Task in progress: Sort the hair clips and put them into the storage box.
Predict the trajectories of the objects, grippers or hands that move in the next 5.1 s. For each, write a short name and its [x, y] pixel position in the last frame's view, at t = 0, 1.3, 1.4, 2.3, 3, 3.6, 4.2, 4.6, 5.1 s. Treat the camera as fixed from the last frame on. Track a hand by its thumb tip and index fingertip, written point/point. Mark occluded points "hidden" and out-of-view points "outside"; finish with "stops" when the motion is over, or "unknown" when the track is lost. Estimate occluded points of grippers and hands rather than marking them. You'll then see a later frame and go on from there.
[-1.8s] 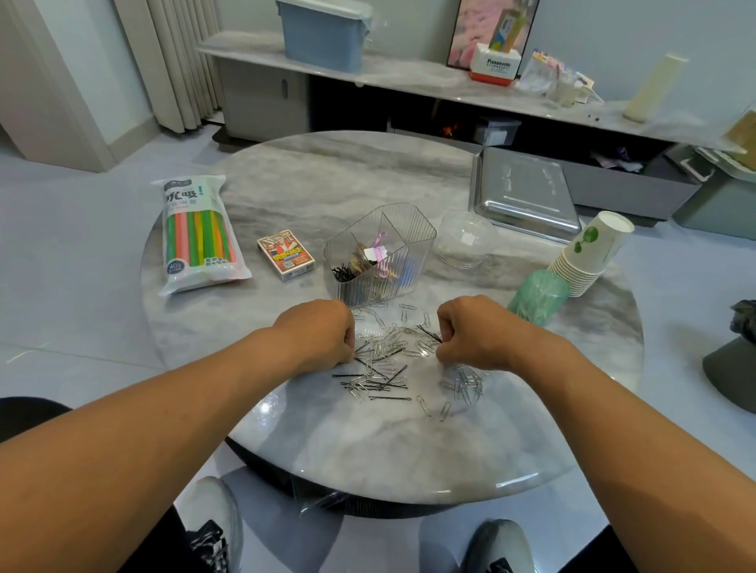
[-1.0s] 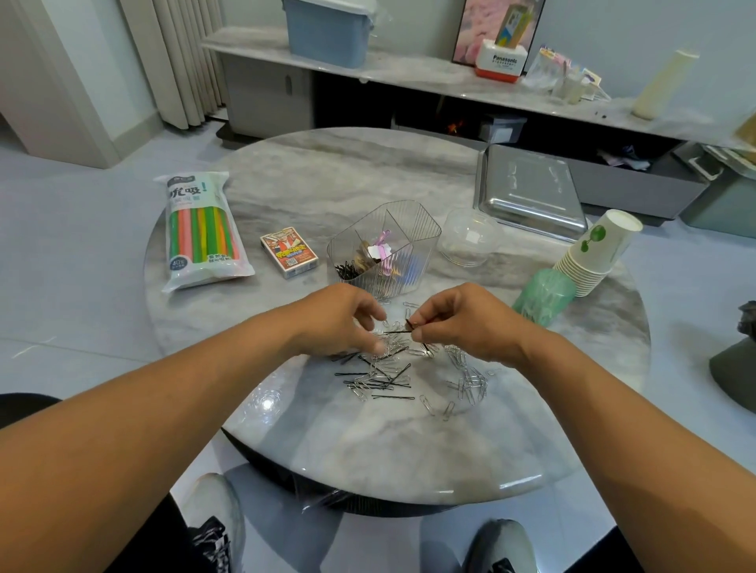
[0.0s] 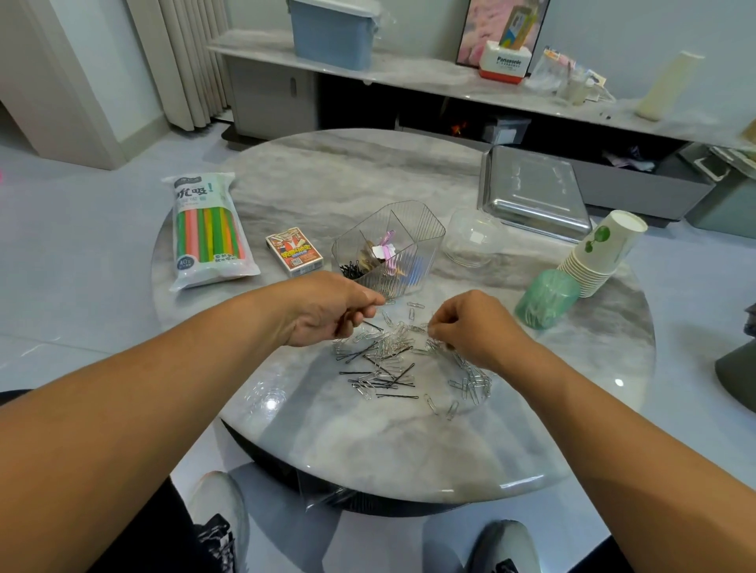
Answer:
bunch of black hair pins: [352, 313] hidden hidden [369, 299] [375, 297] [342, 320] [401, 321] [379, 309] [399, 317]
left hand: [375, 299]/[383, 306] [341, 336]/[343, 344] [342, 338]/[343, 348] [359, 306]/[363, 324] [355, 312]/[356, 319] [369, 284]/[362, 309] [387, 320]/[397, 332] [368, 321]/[374, 325] [389, 314]/[391, 329]
right hand: [433, 329]/[432, 334] [418, 359]/[419, 360] [436, 355]/[438, 357] [439, 349]/[435, 356] [416, 359]/[413, 357] [419, 376]/[424, 373] [400, 327]/[407, 332] [418, 338]/[423, 341] [398, 325]/[400, 332]

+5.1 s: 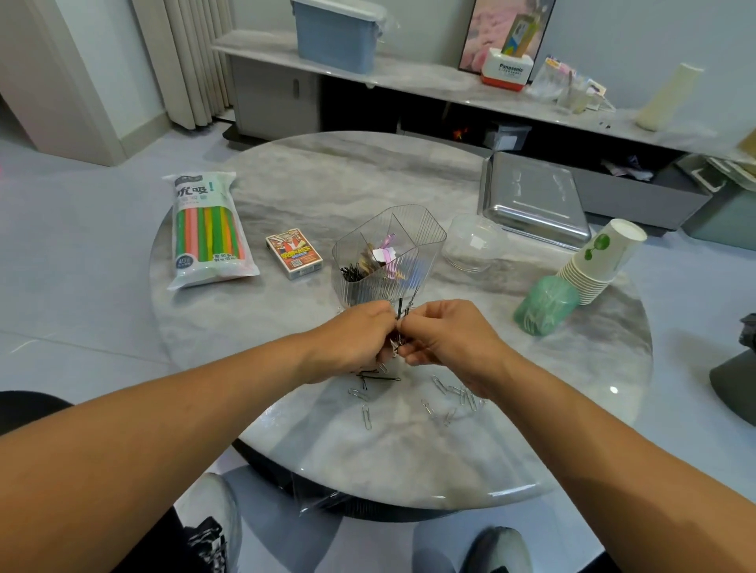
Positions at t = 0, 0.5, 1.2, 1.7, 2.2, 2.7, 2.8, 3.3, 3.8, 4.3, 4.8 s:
bunch of black hair pins: [399, 321] [389, 326] [388, 316] [391, 314] [347, 303] [319, 321] [322, 323] [322, 325] [321, 328] [332, 332] [310, 320]
left hand: [389, 317]/[390, 333] [398, 301]/[389, 325] [393, 290]/[388, 319] [396, 277]/[403, 313] [362, 287]/[359, 299] [328, 300]/[341, 308] [329, 303]/[343, 312] [331, 289]/[334, 307] [328, 299]/[341, 314] [337, 291]/[354, 316] [317, 275]/[324, 297]
right hand: [398, 329]/[400, 336] [390, 334]/[392, 335] [425, 316]/[415, 299] [394, 310]/[394, 304] [391, 382]/[392, 371] [420, 345]/[417, 346] [424, 336]/[417, 331] [382, 319]/[381, 324] [391, 316]/[397, 331] [415, 308]/[415, 311] [362, 318]/[371, 322]

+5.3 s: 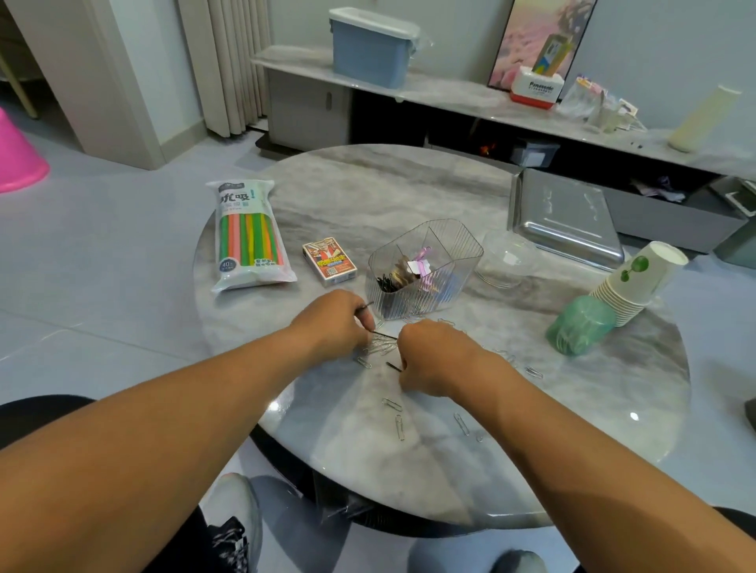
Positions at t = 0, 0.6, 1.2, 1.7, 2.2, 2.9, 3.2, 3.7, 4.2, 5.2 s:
bunch of black hair pins: [363, 308] [400, 322] [409, 331] [424, 283] [401, 267] [386, 267] [391, 270] [394, 262] stops
pile of silver paper clips: [382, 348] [382, 348] [382, 348] [382, 348] [382, 348] [382, 348] [382, 348] [382, 348] [382, 348] [458, 361]
left hand: [372, 334]/[371, 330] [392, 327]/[390, 327] [388, 325]/[386, 327] [444, 289]/[438, 297] [396, 231]/[404, 244] [347, 200]/[385, 221] [355, 197]/[397, 223] [348, 200]/[389, 216] [403, 323]/[403, 330] [456, 336]/[462, 307]
right hand: [414, 364]/[420, 361] [451, 348]/[465, 341] [470, 344]/[473, 340] [441, 311]/[444, 306] [417, 257]/[418, 265] [413, 251]/[405, 257] [422, 244]/[412, 257] [455, 232]/[443, 231] [508, 307]/[500, 308] [479, 351]/[454, 330]

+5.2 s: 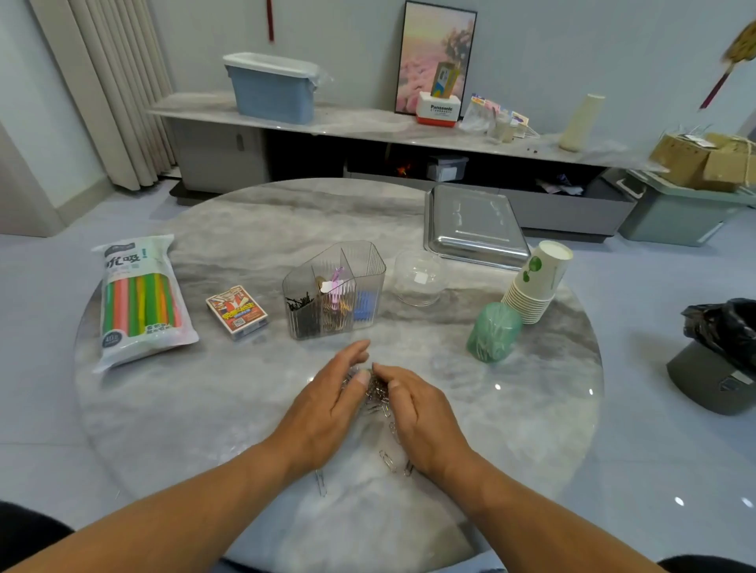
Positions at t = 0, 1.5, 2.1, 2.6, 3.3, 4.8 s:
pile of silver paper clips: [378, 396] [365, 401] [365, 401] [365, 401] [365, 401] [357, 369]
round clear plastic jar: [418, 281] [418, 281] [418, 281] [418, 281] [410, 295] [303, 394]
round clear lid with white sticker: [419, 271] [412, 266] [310, 351] [269, 361] [227, 372] [227, 372]
left hand: [364, 373]/[370, 340] [348, 320]/[345, 298] [284, 337]/[291, 331] [254, 335]/[262, 322] [365, 364]/[328, 284] [313, 441]/[311, 331]
right hand: [394, 382]/[370, 363] [423, 277]/[418, 273] [375, 356]/[344, 322] [382, 281]/[411, 250] [408, 274]/[420, 279] [338, 366]/[350, 363]

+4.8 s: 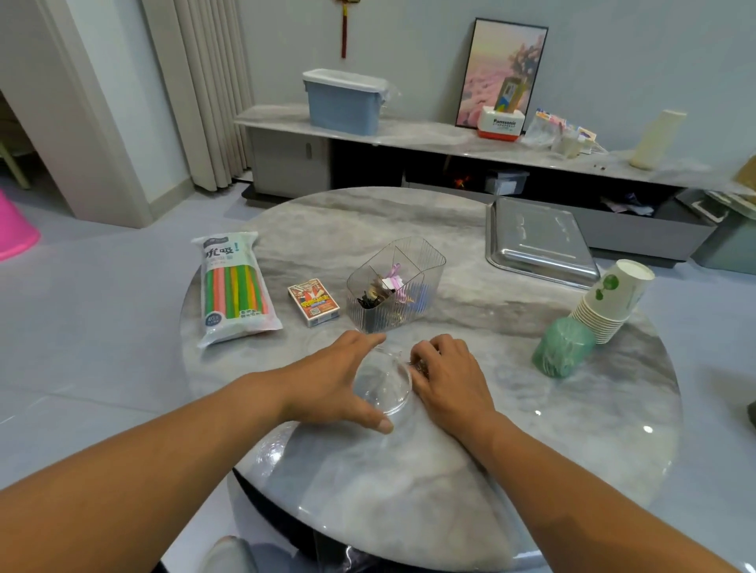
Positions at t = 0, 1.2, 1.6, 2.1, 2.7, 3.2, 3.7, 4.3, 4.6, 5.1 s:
pile of silver paper clips: [421, 369] [401, 387] [386, 364] [356, 322] [378, 383] [405, 387] [412, 379] [396, 374] [407, 384] [393, 400]
round clear plastic jar: [380, 384] [397, 383] [381, 355] [355, 314] [378, 375] [404, 379] [409, 377] [395, 369] [405, 379] [392, 395]
left hand: [392, 427]/[388, 327] [416, 421]/[414, 337] [389, 386]/[377, 300] [370, 348]/[351, 268] [384, 408]/[381, 315] [410, 415]/[404, 317] [427, 417]/[419, 332] [406, 406]/[393, 314] [410, 414]/[400, 317] [382, 425]/[393, 334]
right hand: [407, 364]/[417, 362] [397, 334]/[409, 346] [490, 366]/[483, 363] [385, 370]/[381, 343] [408, 415]/[438, 394] [439, 379]/[455, 390] [406, 320]/[416, 350] [464, 410]/[493, 407] [462, 421]/[465, 415] [469, 392]/[466, 389]

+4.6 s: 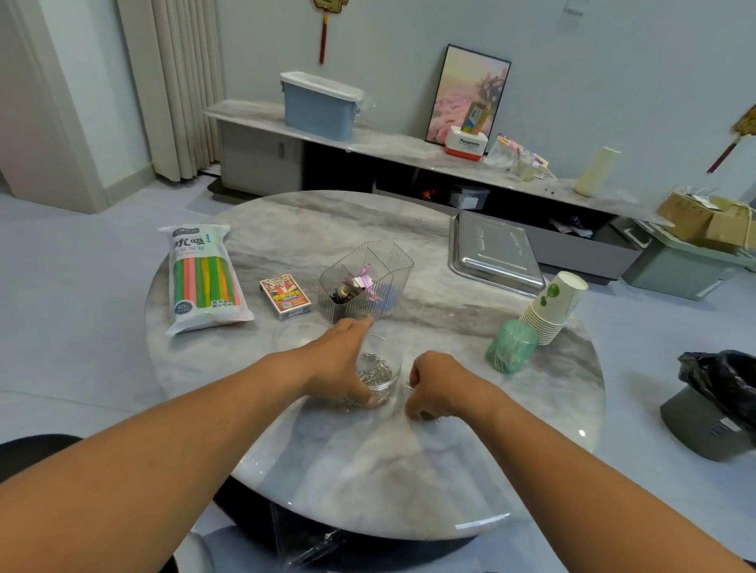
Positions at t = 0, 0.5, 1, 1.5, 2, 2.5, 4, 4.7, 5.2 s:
pile of silver paper clips: [374, 373] [361, 387] [349, 387] [370, 386] stops
round clear plastic jar: [373, 369] [361, 382] [349, 381] [368, 380] [374, 383] stops
round clear lid with white sticker: [300, 337] [300, 337] [300, 337] [300, 337] [300, 337] hidden [385, 311] [368, 371] [367, 369]
left hand: [376, 401]/[370, 313] [350, 411]/[362, 328] [344, 411]/[358, 333] [363, 408]/[378, 329] [374, 413]/[378, 328] [369, 381]/[362, 309] [381, 307]/[393, 319] [366, 360]/[362, 356] [365, 355]/[360, 352]
right hand: [422, 408]/[425, 404] [429, 382]/[427, 380] [401, 333]/[384, 331] [435, 411]/[417, 400] [434, 392]/[431, 391] [446, 396]/[452, 394] [359, 339]/[381, 269] [347, 389]/[363, 329] [341, 389]/[354, 331]

